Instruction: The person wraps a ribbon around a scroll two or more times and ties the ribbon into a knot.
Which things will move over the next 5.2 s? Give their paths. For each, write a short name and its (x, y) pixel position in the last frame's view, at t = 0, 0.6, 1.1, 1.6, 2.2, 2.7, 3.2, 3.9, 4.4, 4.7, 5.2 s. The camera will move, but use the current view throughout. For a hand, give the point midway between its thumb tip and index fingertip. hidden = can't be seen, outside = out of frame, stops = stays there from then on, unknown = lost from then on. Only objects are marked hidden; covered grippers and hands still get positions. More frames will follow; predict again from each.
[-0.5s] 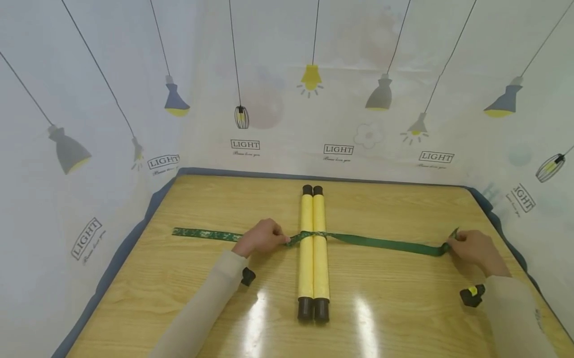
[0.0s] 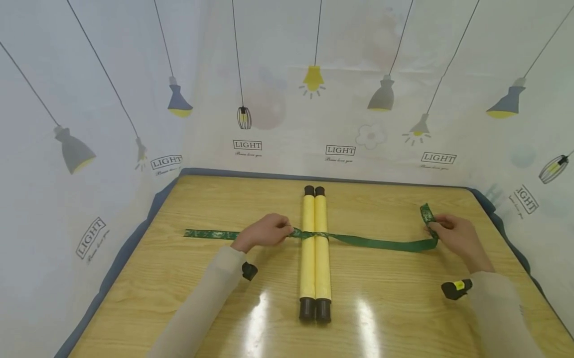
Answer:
left hand: (291, 230) (299, 224) (305, 225) (309, 224) (308, 225) (308, 224) (308, 223) (307, 221) (299, 209) (302, 211) (301, 216)
right hand: (424, 217) (382, 207) (352, 205) (332, 202) (308, 200) (314, 199) (310, 221) stops

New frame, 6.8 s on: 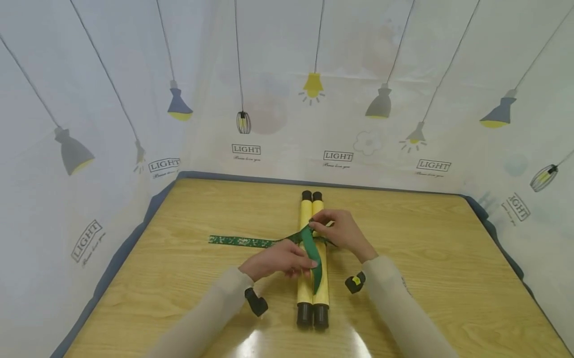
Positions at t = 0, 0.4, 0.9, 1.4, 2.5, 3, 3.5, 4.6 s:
left hand: (313, 265) (335, 270) (314, 247) (311, 224) (304, 224) (301, 224) (300, 221) (299, 227)
right hand: (310, 221) (310, 221) (310, 222) (308, 223) (316, 243) (324, 248) (348, 249) (360, 248)

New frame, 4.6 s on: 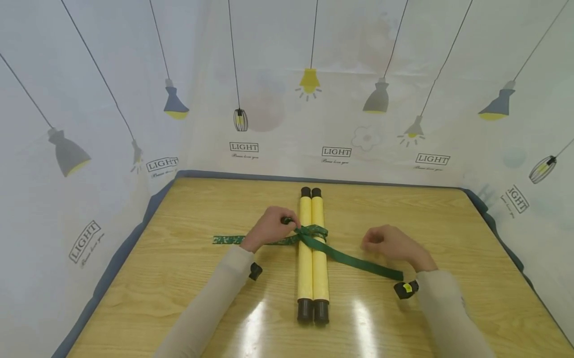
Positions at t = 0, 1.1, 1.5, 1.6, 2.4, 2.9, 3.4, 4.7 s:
left hand: (298, 224) (317, 236) (311, 240) (311, 240) (314, 230) (310, 226) (310, 225) (293, 220)
right hand: (359, 244) (324, 226) (318, 226) (317, 227) (315, 224) (317, 223) (315, 223) (340, 219)

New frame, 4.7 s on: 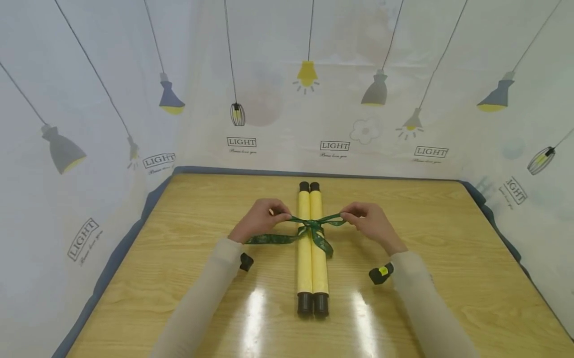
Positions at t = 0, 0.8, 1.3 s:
right hand: (339, 213) (355, 221) unknown

